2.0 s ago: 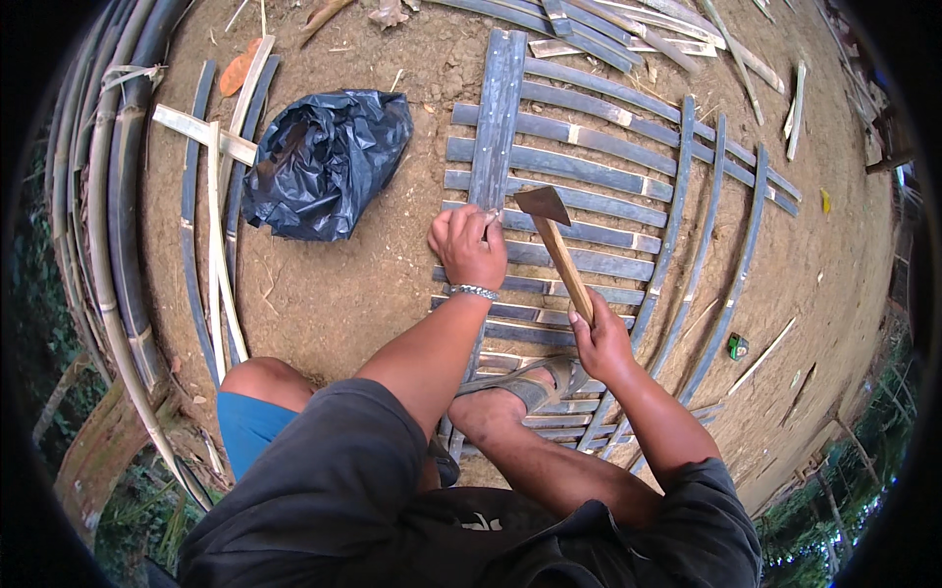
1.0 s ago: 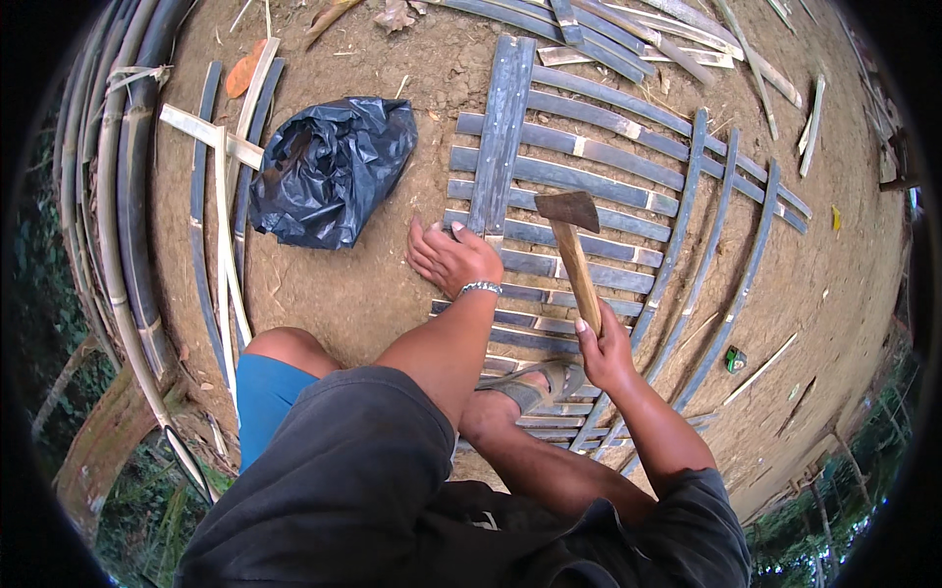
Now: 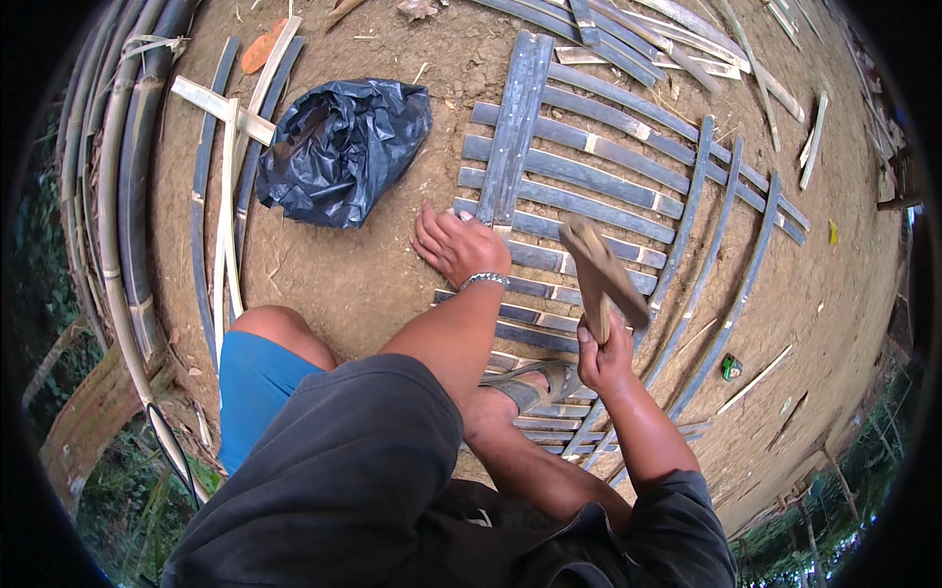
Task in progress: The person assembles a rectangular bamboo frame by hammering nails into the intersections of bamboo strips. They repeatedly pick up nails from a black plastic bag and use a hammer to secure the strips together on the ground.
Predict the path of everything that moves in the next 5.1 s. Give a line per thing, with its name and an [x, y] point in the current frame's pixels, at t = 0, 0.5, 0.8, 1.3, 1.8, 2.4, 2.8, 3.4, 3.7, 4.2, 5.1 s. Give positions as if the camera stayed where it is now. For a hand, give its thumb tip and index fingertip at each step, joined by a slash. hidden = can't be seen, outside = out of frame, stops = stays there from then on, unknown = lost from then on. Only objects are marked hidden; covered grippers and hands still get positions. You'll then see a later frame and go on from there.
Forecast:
hatchet with wooden handle: [596, 279] [560, 270] [629, 305] [547, 244] [583, 242] [619, 233] [607, 239] [610, 239] [610, 236] [594, 256] [535, 250]
small metal nail: hidden hidden hidden hidden hidden hidden hidden [314, 128] [432, 202] [477, 212] [485, 215]
left hand: [465, 215]/[451, 213] [466, 215]/[452, 209] [466, 213]/[452, 211] [468, 213]/[453, 210] [470, 209]/[447, 203] [341, 130]/[339, 119] [331, 126]/[334, 116] [314, 140]/[310, 137] [447, 202]/[442, 201] [485, 209]/[478, 209] [488, 215]/[483, 212]
right hand: [577, 324]/[585, 296] [569, 319]/[574, 292] [572, 325]/[580, 297] [566, 311]/[574, 284] [574, 312]/[585, 293] [595, 304]/[601, 288] [589, 314]/[598, 294] [586, 311]/[591, 299] [580, 304]/[586, 301] [562, 328]/[569, 312] [548, 320]/[560, 293]

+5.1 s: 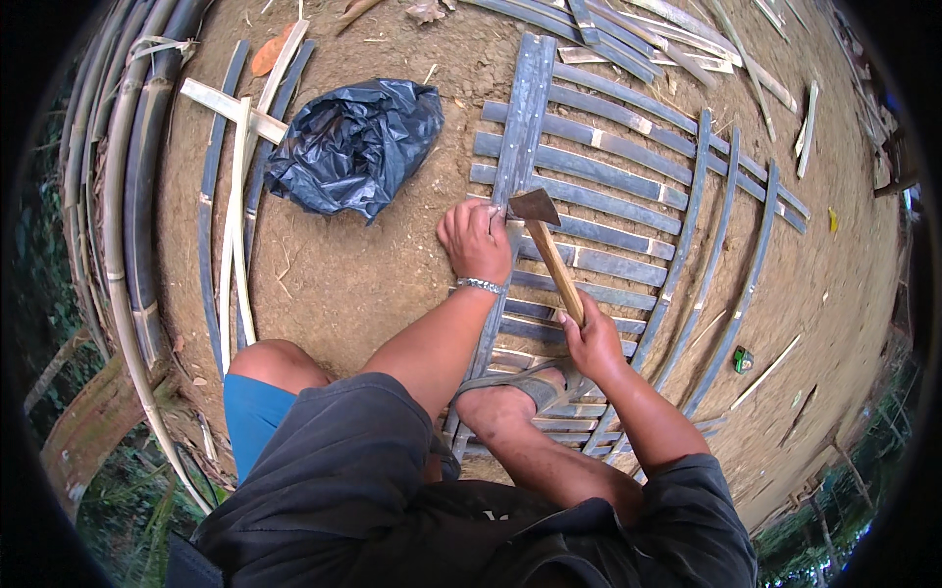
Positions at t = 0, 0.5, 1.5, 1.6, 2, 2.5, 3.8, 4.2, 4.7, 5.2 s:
hatchet with wooden handle: [546, 247] [553, 245] [561, 238] [563, 234] [556, 248] [539, 253] [612, 235] [660, 284] [656, 304] [731, 334]
left hand: [499, 213]/[494, 210] [496, 218]/[494, 211] [500, 215]/[494, 210] [500, 213]/[490, 204] [485, 228]/[450, 202] unknown
right hand: [563, 316]/[572, 289] [564, 312]/[572, 281] [574, 306]/[581, 275] [576, 306]/[583, 276] [569, 313]/[574, 281] [574, 307]/[576, 278] [617, 309]/[625, 283] [649, 350]/[657, 330] [652, 365]/[662, 349] [708, 393]/[722, 379]

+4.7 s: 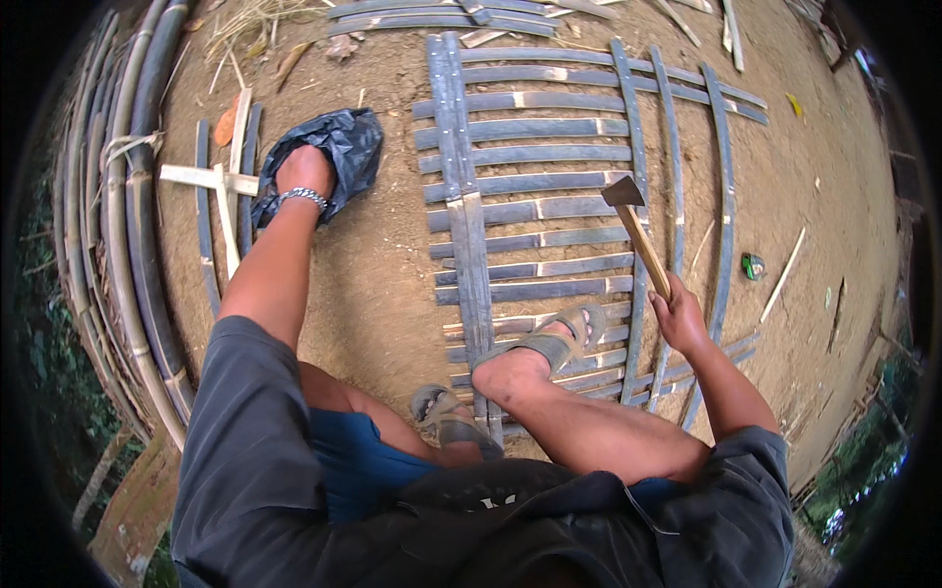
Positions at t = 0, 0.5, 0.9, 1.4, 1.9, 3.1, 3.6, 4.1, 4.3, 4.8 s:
hatchet with wooden handle: [637, 234] [721, 236] [821, 316] [633, 152] [610, 104] [594, 270] [582, 257] [587, 265] [586, 279] [585, 279]
small metal nail: hidden hidden [308, 162] [397, 221] hidden [424, 255] [419, 257] [426, 290] stops
left hand: [315, 160]/[313, 165] [314, 162]/[305, 164] [318, 154]/[318, 154] [403, 221]/[393, 216] [384, 221]/[381, 230] [426, 258]/[423, 261] [421, 260]/[419, 261] [430, 284]/[427, 287] stops
right hand: [654, 293]/[660, 275] [721, 302]/[731, 284] [796, 385]/[801, 378] [673, 227]/[677, 210] [629, 175]/[629, 164] [656, 261]/[640, 244] [649, 257]/[630, 237] [651, 268]/[634, 247] [652, 275]/[633, 256] [654, 277]/[634, 257]

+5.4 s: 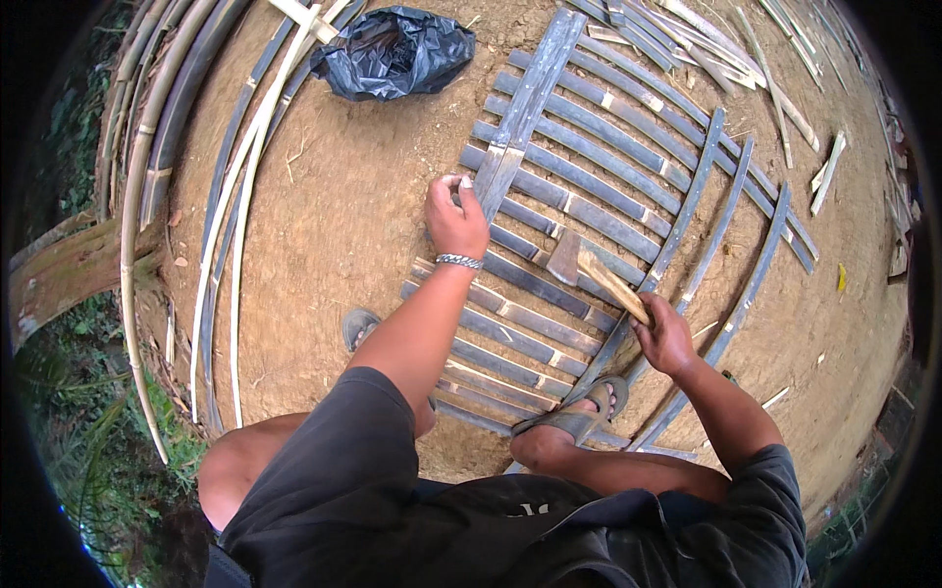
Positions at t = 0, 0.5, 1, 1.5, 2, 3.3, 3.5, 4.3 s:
hatchet with wooden handle: [598, 273] [608, 246] [612, 211] [624, 240] [575, 226] [569, 205] [586, 198] [553, 214]
small metal nail: [459, 184] [496, 176] [501, 177] [495, 177] [502, 179] [505, 181] hidden hidden
left hand: [464, 181]/[457, 181] [500, 177]/[493, 172] [504, 178]/[498, 175] [500, 177]/[493, 176] [504, 180]/[500, 178] [505, 184]/[496, 174] [473, 172]/[455, 163] [472, 175]/[460, 163]
right hand: [635, 322]/[642, 296] [615, 307]/[623, 287] [607, 275]/[618, 258] [631, 305]/[640, 286] [592, 290]/[598, 269] [591, 270]/[596, 243] [597, 267]/[604, 241] [593, 267]/[592, 237]

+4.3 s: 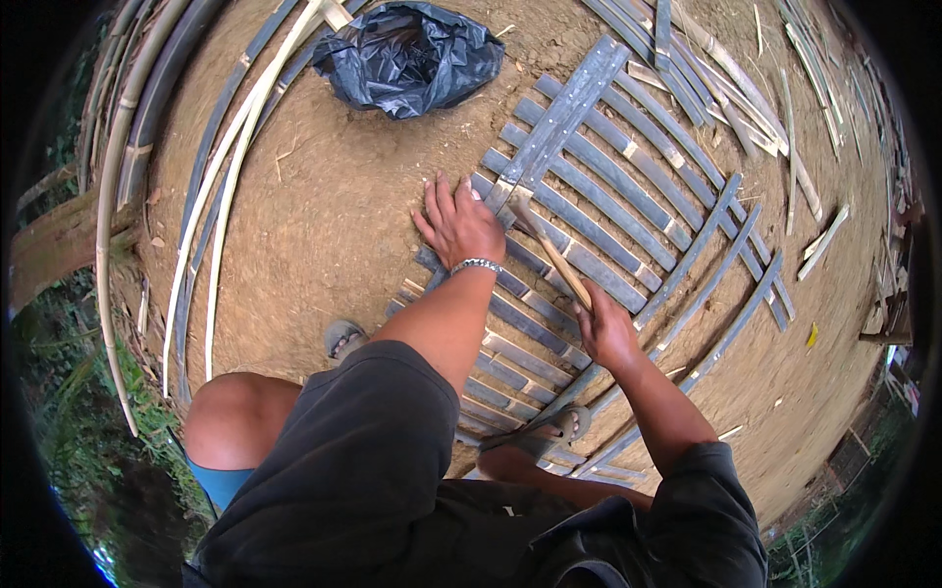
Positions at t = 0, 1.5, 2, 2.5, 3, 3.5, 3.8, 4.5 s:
hatchet with wooden handle: [549, 250] [582, 242] [599, 248] [574, 279] [572, 279] [557, 278] [561, 257] [565, 264]
small metal nail: hidden hidden hidden hidden hidden [406, 20] [460, 111] [486, 188]
left hand: [473, 198]/[462, 180] [475, 200]/[466, 185] [475, 194]/[456, 175] [417, 43]/[418, 38] [412, 45]/[415, 44] [405, 25]/[400, 21] [469, 114]/[470, 108] [490, 190]/[486, 188]
right hand: [579, 309]/[584, 281] [584, 300]/[591, 279] [588, 312]/[599, 293] [552, 350]/[558, 343] [546, 349]/[551, 338] [537, 349]/[548, 335] [542, 331]/[550, 320] [540, 334]/[546, 326]

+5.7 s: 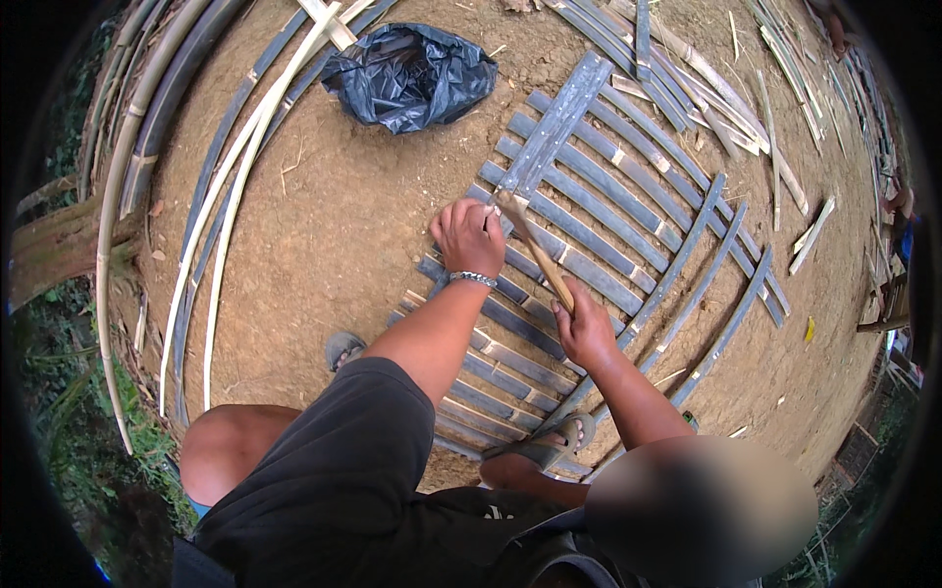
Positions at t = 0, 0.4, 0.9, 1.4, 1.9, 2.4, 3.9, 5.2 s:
hatchet with wooden handle: [536, 250] [531, 248] [546, 236] [546, 246] [544, 250] [540, 242] [556, 224] [583, 288]
left hand: [492, 217]/[487, 211] [492, 217]/[488, 212] [495, 214]/[490, 212] [493, 213]/[481, 202] [461, 209]/[448, 194] [464, 216]/[463, 203] [464, 217]/[465, 201] [419, 75]/[419, 66]
right hand: [554, 305]/[561, 277] [555, 304]/[562, 278] [561, 300]/[569, 274] [558, 310]/[566, 285] [561, 309]/[567, 282] [566, 297]/[568, 270] [564, 289]/[571, 268] [555, 354]/[559, 356]

